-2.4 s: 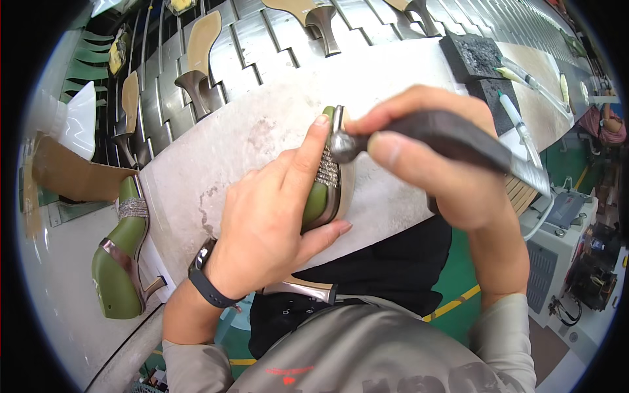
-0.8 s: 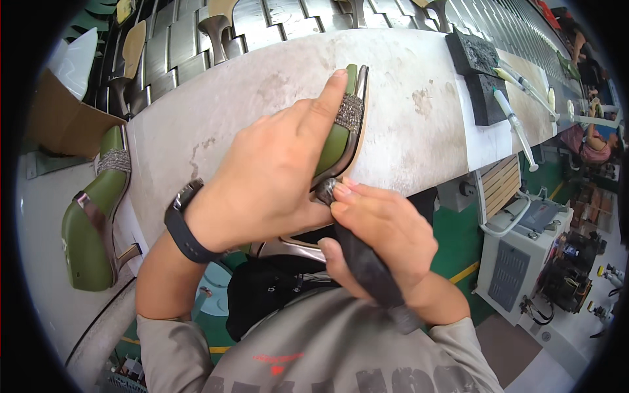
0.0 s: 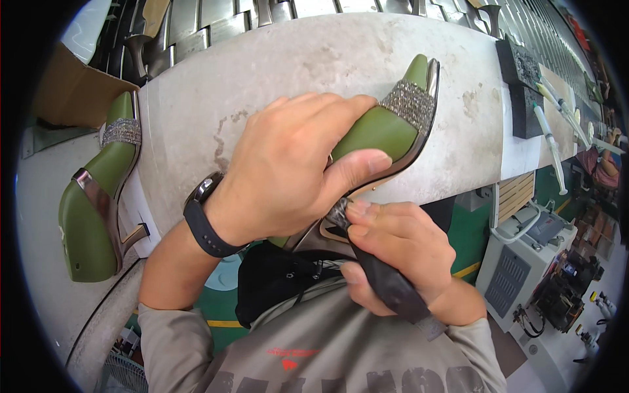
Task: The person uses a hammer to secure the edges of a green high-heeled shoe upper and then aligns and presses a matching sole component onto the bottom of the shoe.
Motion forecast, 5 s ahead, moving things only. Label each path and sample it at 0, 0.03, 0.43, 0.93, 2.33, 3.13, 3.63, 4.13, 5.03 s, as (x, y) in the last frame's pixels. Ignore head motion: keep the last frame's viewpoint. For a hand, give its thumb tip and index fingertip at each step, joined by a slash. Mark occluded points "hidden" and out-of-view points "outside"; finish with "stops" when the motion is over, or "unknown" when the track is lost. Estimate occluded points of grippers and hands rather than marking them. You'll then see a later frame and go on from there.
black shoemaker's hammer: (385, 278) (384, 280) (396, 269) (409, 270) outside (450, 251) (439, 237) (431, 303) (401, 323)
high-heeled shoe on green last: (354, 157) (353, 158) (346, 166) (340, 166) (346, 304) (281, 177) (275, 168) (279, 177) (277, 173)
left hand: (368, 154)/(369, 100) (370, 153)/(371, 100) (367, 145)/(365, 98) (367, 137)/(362, 93) (425, 319)/(502, 319) (347, 237)/(316, 218) (328, 234)/(326, 226) (327, 234)/(332, 221) (345, 231)/(325, 205)
right hand: (347, 256)/(359, 225) (346, 257)/(358, 226) (359, 239)/(379, 217) (371, 238)/(386, 222) outside/(532, 347) (425, 253)/(416, 213) (401, 250)/(397, 211) (381, 303)/(382, 265) (358, 313)/(367, 292)

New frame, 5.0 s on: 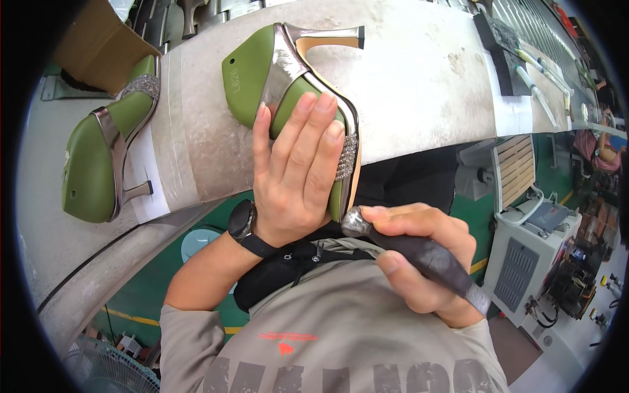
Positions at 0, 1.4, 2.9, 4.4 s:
black shoemaker's hammer: (423, 255) (462, 115) (387, 45) (398, 60)
high-heeled shoe on green last: (290, 103) (296, 124) (294, 110) (297, 121)
left hand: (354, 171)/(334, 118) (348, 178)/(352, 156) (271, 46)/(281, 25) (274, 44)/(288, 25)
right hand: (374, 251)/(382, 218) (417, 123)/(407, 100) outside/(362, 12) outside/(370, 23)

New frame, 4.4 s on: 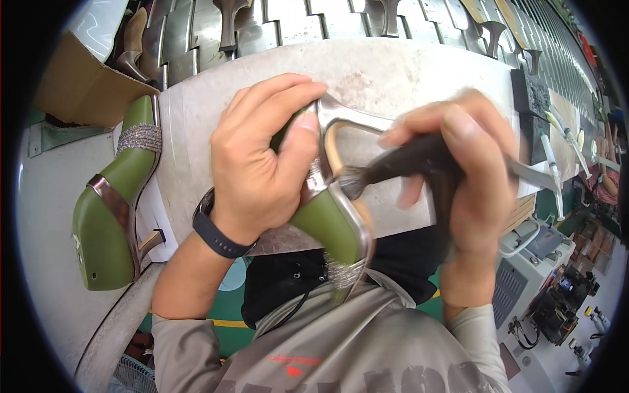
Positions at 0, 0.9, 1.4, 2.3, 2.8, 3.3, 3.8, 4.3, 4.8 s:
black shoemaker's hammer: (432, 162) (483, 115) stops
high-heeled shoe on green last: (316, 196) (303, 189) (359, 243) (569, 54) (556, 44) stops
glued shoe upper on green last: hidden hidden outside outside outside outside (223, 309) (183, 245) (239, 126)
tan sole with metallic heel: (520, 37) (520, 37) (520, 37) (520, 37) (520, 37) hidden (350, 57) (419, 64) (398, 51)
left hand: (296, 114)/(314, 85) (282, 112)/(281, 80) (350, 303)/(332, 186) outside outside (397, 20)/(394, 17) (159, 338)/(158, 331) unknown
right hand: (459, 111)/(416, 124) (452, 178)/(462, 140) (387, 305)/(386, 212) (576, 40)/(574, 39) (541, 51)/(545, 33) unknown

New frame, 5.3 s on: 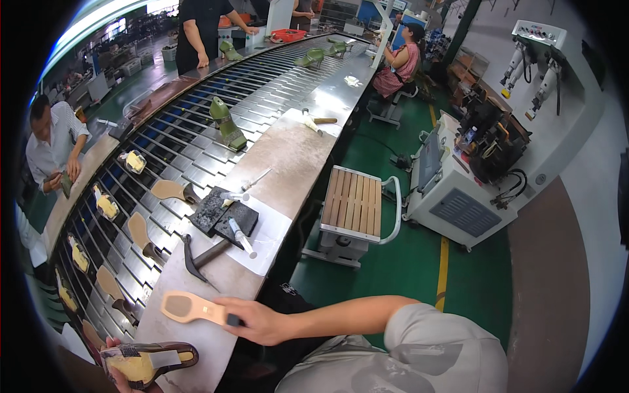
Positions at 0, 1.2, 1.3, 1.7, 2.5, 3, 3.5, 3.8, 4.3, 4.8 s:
glued shoe upper on green last: (147, 361) (150, 376) (149, 379) (154, 379) (156, 383) (166, 369) (170, 363) (172, 370) (177, 389) (168, 383)
tan sole with metallic heel: (199, 309) (209, 365) (212, 366) (203, 370) (210, 379) (186, 338) (183, 324) (185, 336) outside outside
left hand: (112, 370)/(109, 349) (133, 379)/(145, 347) (150, 386)/(151, 348) (175, 385)/(154, 349) (154, 381)/(159, 362) (118, 355)/(130, 330) (133, 342)/(125, 319) (144, 359)/(128, 335) outside (156, 386)/(144, 383)
right hand: (226, 325)/(217, 309) (205, 371)/(210, 382) (206, 372)/(213, 383) (206, 374)/(214, 384) (212, 382)/(222, 390) (172, 342)/(183, 356) (165, 325)/(171, 339) (174, 336)/(184, 346) outside outside

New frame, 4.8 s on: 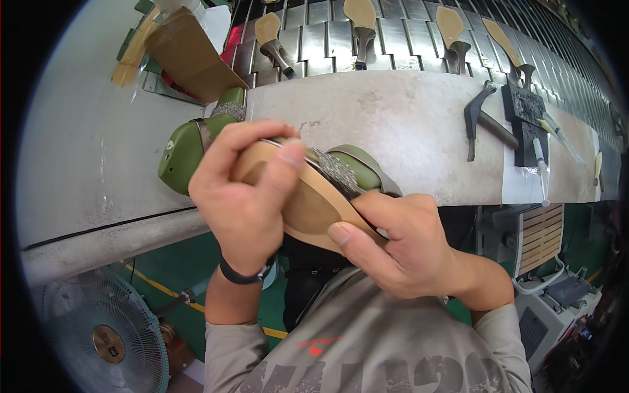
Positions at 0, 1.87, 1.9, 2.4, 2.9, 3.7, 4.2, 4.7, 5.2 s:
glued shoe upper on green last: (339, 172) (355, 185) (353, 185) (348, 187) (356, 166) (367, 167) (361, 168) (384, 228) (410, 262)
tan sole with metallic heel: (316, 208) (375, 206) (374, 207) (364, 203) (377, 169) (390, 167) (383, 171) (410, 234) (430, 271)
left hand: (305, 151)/(288, 128) (301, 115)/(376, 132) (292, 118)/(374, 132) (287, 127)/(372, 132) (349, 65)/(381, 92) (370, 80)/(390, 92) (362, 88)/(388, 96) (418, 144)/(423, 159) (453, 201)/(449, 202)
right hand: (336, 230)/(358, 233) (386, 203)/(380, 170) (386, 206)/(380, 183) (382, 193)/(365, 167) (369, 127)/(373, 102) (373, 134)/(401, 148) (374, 150)/(402, 146) (423, 250)/(409, 211) (423, 279)/(422, 243)

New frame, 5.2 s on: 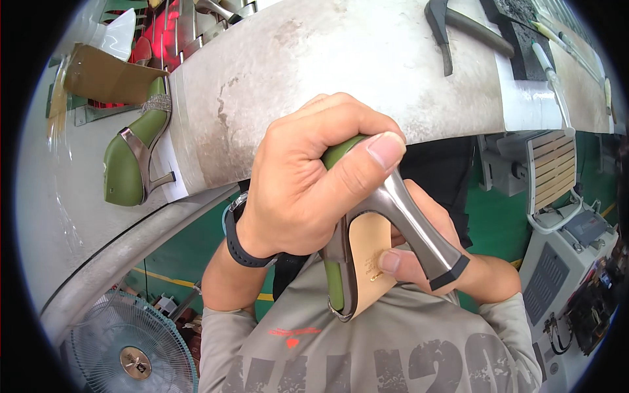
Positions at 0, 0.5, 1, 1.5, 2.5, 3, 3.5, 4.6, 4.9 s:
glued shoe upper on green last: (337, 241) (341, 239) (267, 138) (281, 112) (397, 85) (389, 87) (376, 59) (369, 72) (368, 74)
tan sole with metallic heel: (371, 251) (377, 248) (283, 185) (306, 149) (406, 66) (396, 62) (396, 27) (383, 32) (383, 32)
left hand: (375, 142)/(388, 141) (389, 135)/(399, 138) (167, 150)/(190, 133) (190, 138)/(228, 123) (258, 71)/(302, 51) (248, 66)/(295, 49) (253, 19)/(289, 41) (241, 35)/(280, 51) (241, 36)/(281, 52)
right hand: (372, 258)/(371, 203) (376, 255)/(379, 203) (352, 177)/(332, 99) (370, 35)/(353, 51) (454, 20)/(434, 27) (449, 28)/(433, 31) (462, 32)/(454, 47) (456, 39)/(446, 50) (453, 39)/(445, 50)

